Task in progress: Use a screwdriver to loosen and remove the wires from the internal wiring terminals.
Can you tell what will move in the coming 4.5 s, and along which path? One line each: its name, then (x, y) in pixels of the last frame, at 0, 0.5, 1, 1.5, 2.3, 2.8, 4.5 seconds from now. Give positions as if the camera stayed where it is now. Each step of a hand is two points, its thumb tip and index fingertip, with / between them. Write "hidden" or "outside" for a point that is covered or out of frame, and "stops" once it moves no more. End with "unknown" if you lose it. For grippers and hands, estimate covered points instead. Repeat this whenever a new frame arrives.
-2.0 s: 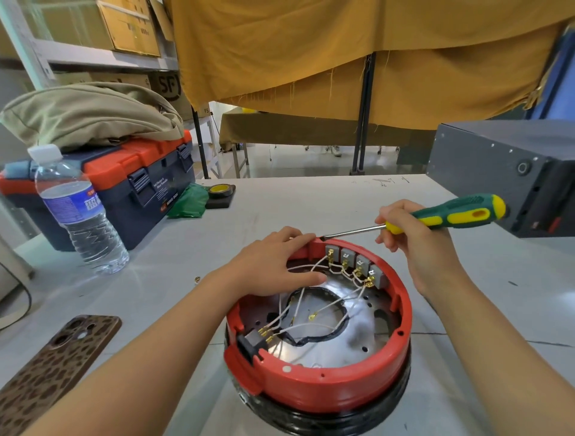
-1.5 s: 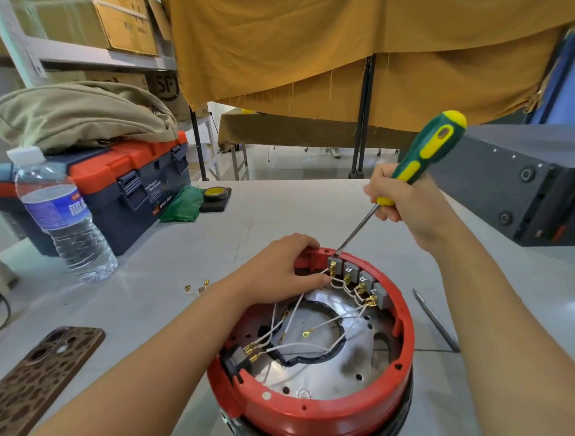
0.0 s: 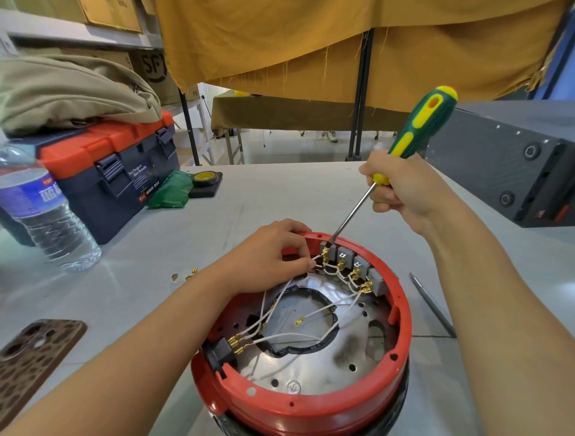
green and yellow screwdriver: (392, 159) (397, 182) (398, 189) (396, 179) (394, 183) (412, 185) (378, 234)
round red and black cooker base: (302, 334) (300, 334) (300, 334) (300, 334) (299, 334) (301, 335) (311, 326)
single white wire with brass terminals: (291, 281) (291, 281) (292, 281) (289, 281) (288, 281) (288, 263) hidden
left hand: (316, 259)/(310, 270) (314, 261)/(308, 270) (313, 262)/(307, 270) (313, 261)/(307, 269) (311, 261)/(305, 269) (305, 240)/(299, 248) (202, 253)/(205, 252)
right hand: (359, 167)/(376, 174) (373, 180)/(387, 187) (374, 186)/(388, 192) (370, 172)/(384, 183) (370, 174)/(381, 187) (376, 168)/(378, 187) (341, 230)/(338, 230)

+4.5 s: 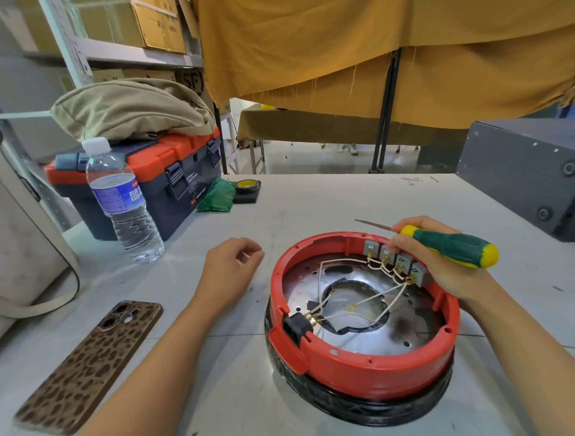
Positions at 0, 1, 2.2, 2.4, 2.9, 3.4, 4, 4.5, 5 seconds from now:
green and yellow screwdriver: (426, 238) (478, 221) (464, 233) (464, 229) (474, 219) (472, 219) (477, 224) (476, 229) (480, 224)
round red and black cooker base: (361, 319) (339, 320) (340, 317) stops
left hand: (260, 250)/(261, 250) (328, 261)/(320, 234) (362, 269)/(368, 241) (362, 271)/(369, 250) (361, 273)/(371, 251) (362, 273)/(370, 251) (363, 274)/(371, 252) (364, 274)/(372, 253) (363, 269)/(367, 240)
right hand: (390, 234)/(388, 233) (443, 209)/(452, 221) (418, 215)/(429, 233) (420, 212)/(427, 231) (442, 207)/(455, 226) (440, 215)/(452, 230) (448, 207)/(451, 229) (444, 217)/(451, 234) (452, 208)/(454, 228)

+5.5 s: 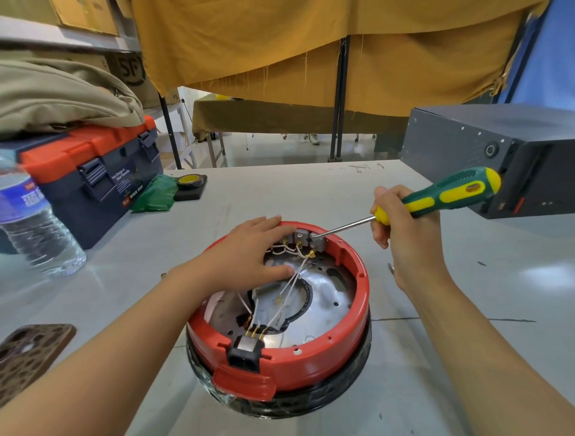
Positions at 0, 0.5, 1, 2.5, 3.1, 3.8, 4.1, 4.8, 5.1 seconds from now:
round red and black cooker base: (279, 313) (277, 320) (279, 325) stops
left hand: (297, 266)/(301, 220) (295, 285)/(308, 232) (303, 286)/(314, 250) (304, 283)/(312, 255) (304, 283)/(309, 257) (304, 281)/(310, 258) stops
right hand: (379, 189)/(382, 215) (375, 188)/(379, 215) (365, 195)/(370, 222) (381, 203)/(385, 216) (381, 207)/(387, 219) (387, 197)/(388, 214) (378, 197)/(381, 221) (377, 204)/(382, 221) (391, 196)/(395, 216)

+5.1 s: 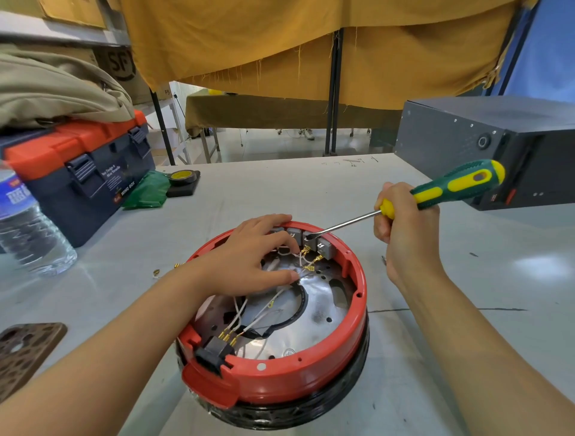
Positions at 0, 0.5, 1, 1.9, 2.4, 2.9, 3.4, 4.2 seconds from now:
green and yellow screwdriver: (409, 200) (406, 202) (401, 205) (410, 198) (404, 202) (392, 208) (399, 200) (399, 203)
left hand: (298, 272)/(304, 250) (289, 252)/(289, 230) (287, 268)/(293, 232) (304, 272)/(312, 233) (296, 272)/(310, 245) (296, 275)/(312, 245) stops
right hand: (383, 188)/(387, 208) (383, 186)/(382, 206) (374, 187)/(374, 210) (383, 181)/(385, 207) (376, 183)/(378, 214) (362, 188)/(368, 219) (371, 188)/(381, 214) (369, 189)/(376, 215)

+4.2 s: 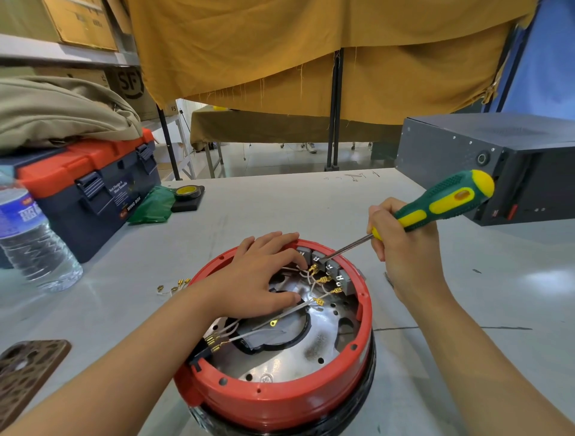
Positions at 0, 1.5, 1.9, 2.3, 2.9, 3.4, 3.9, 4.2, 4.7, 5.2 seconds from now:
green and yellow screwdriver: (401, 221) (410, 220) (400, 224) (392, 228) (403, 223) (393, 234) (406, 224) (407, 223) (405, 222) (400, 225)
white jumper wire with several brass connectors: (310, 281) (310, 281) (310, 281) (310, 281) (310, 281) (310, 281) (310, 281) (310, 281) (310, 281) (314, 303)
left hand: (302, 292)/(313, 265) (288, 276)/(294, 239) (302, 289)/(307, 248) (305, 283)/(313, 258) (306, 283)/(318, 261) (306, 284)/(318, 261) (306, 282)/(318, 261) (307, 280)/(316, 263) (306, 277)/(314, 266) (307, 275)/(308, 276)
right hand: (370, 207)/(378, 234) (381, 202)/(382, 227) (370, 208)/(372, 234) (365, 211)/(368, 238) (372, 209)/(379, 238) (361, 218)/(369, 243) (376, 212)/(384, 235) (379, 215)/(381, 232) (378, 217)/(383, 230) (374, 221)/(377, 235)

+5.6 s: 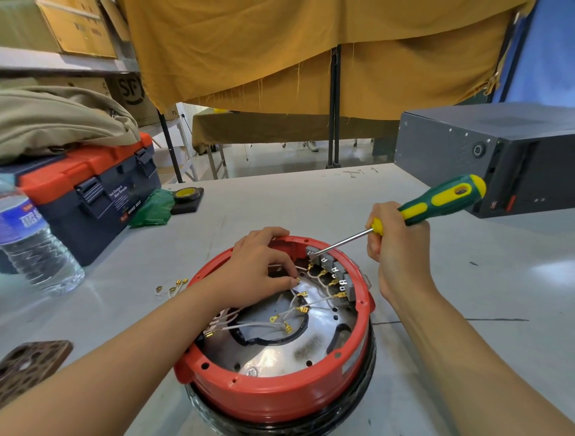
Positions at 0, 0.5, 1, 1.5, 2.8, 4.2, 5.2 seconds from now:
green and yellow screwdriver: (399, 216) (400, 218) (405, 217) (404, 218) (391, 219) (364, 230) (377, 224)
white jumper wire with several brass connectors: (295, 300) (291, 301) (285, 273) (273, 262) (259, 224) (156, 306) hidden
left hand: (301, 279)/(302, 278) (299, 277)/(289, 281) (290, 252)/(286, 262) (266, 242)/(272, 238) (233, 207)/(232, 203) (161, 270)/(155, 277) (272, 274)/(268, 225)
right hand: (373, 213)/(376, 225) (373, 212)/(376, 227) (377, 209)/(381, 224) (376, 211)/(378, 226) (364, 205)/(364, 229) (340, 215)/(337, 232) (347, 207)/(345, 232)

